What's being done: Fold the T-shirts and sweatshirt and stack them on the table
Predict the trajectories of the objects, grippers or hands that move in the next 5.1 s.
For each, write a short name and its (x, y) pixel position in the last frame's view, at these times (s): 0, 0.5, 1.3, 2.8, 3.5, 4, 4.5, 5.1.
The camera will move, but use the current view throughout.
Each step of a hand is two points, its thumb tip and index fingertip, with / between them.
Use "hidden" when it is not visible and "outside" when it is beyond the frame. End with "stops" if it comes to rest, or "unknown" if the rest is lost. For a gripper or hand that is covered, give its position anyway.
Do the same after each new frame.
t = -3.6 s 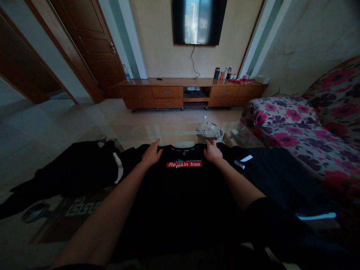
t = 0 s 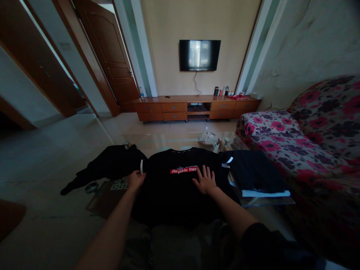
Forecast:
left hand: (145, 173)/(142, 172) (145, 167)/(145, 166) (165, 180)/(160, 171) (162, 177)/(162, 168) stops

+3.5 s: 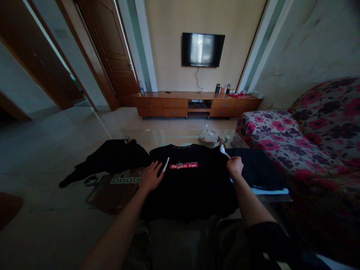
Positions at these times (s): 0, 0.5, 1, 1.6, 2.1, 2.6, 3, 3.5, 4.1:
right hand: (231, 162)/(233, 160) (228, 160)/(230, 162) (208, 177)/(204, 166) (201, 172)/(203, 169) (202, 175)/(202, 173) (214, 163)/(216, 163) (216, 167)/(219, 168) (222, 165)/(222, 165) (211, 155)/(210, 152)

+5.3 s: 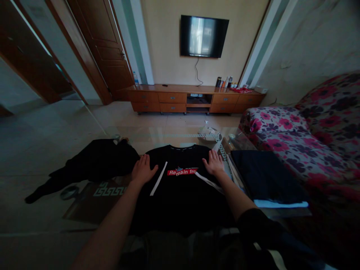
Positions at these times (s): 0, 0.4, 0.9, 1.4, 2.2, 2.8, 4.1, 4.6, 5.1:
left hand: (156, 166)/(149, 156) (156, 164)/(155, 158) (158, 173)/(158, 165) (159, 173)/(159, 164) (159, 172)/(160, 164) (160, 172)/(160, 163) (160, 170)/(160, 163) (159, 163)/(152, 156) (167, 165)/(164, 157)
right hand: (204, 159)/(211, 152) (207, 158)/(209, 155) (210, 166)/(202, 162) (211, 159)/(205, 156) (217, 152)/(214, 149) (217, 161)/(220, 162) (219, 169)/(225, 169) (207, 159)/(215, 152) (202, 161)/(211, 154)

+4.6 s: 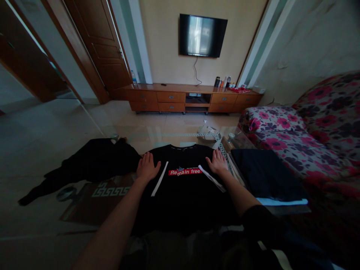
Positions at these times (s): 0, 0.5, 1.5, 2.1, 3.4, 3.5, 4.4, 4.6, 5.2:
black T-shirt with red "Remain free" print: (186, 188) (186, 188) (185, 196) (189, 203) (186, 208) (188, 216) (189, 209) (189, 209) (189, 192)
left hand: (158, 162)/(151, 155) (167, 164)/(164, 156) (145, 194)/(144, 180) (141, 212)/(136, 194) unknown
right hand: (207, 158)/(215, 151) (202, 160)/(211, 153) (218, 186)/(223, 173) (233, 199)/(235, 184) (258, 248)/(256, 246) (253, 234)/(254, 237) (251, 208)/(240, 181) (254, 196)/(251, 181) (258, 201)/(254, 172)

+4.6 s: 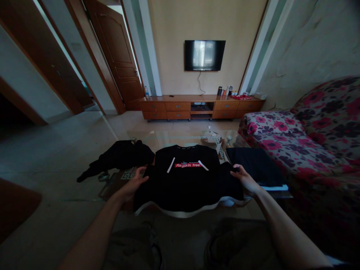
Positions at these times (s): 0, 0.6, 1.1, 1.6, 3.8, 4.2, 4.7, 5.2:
black T-shirt with red "Remain free" print: (188, 180) (187, 168) (187, 169) (187, 167) (188, 181) (188, 182) (187, 179) (189, 178)
left hand: (150, 177)/(148, 168) (150, 177)/(145, 160) (151, 180)/(154, 169) (148, 181)/(152, 175) (109, 192)/(111, 193) (120, 182)/(120, 181) (128, 187)/(127, 186) (150, 170)/(149, 172)
right hand: (232, 173)/(233, 165) (233, 174)/(234, 158) (232, 174)/(228, 163) (235, 174)/(230, 167) unknown

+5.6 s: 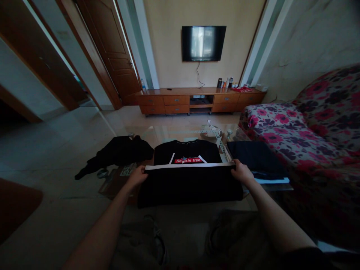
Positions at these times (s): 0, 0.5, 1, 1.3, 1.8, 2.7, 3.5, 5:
black T-shirt with red "Remain free" print: (188, 173) (188, 172) (187, 165) (185, 160) (186, 161) stops
left hand: (147, 175)/(148, 170) (161, 174)/(160, 167) (170, 170)/(171, 162) (169, 163)/(169, 157) (185, 173)/(186, 165) (162, 173)/(160, 163) (161, 165)/(159, 157) (162, 147)/(159, 142)
right hand: (233, 169)/(233, 162) (221, 171)/(222, 163) (207, 170)/(209, 161) (204, 163)/(207, 156) (187, 173)/(187, 164) (212, 174)/(217, 164) (212, 162)/(216, 154) (209, 143)/(214, 140)

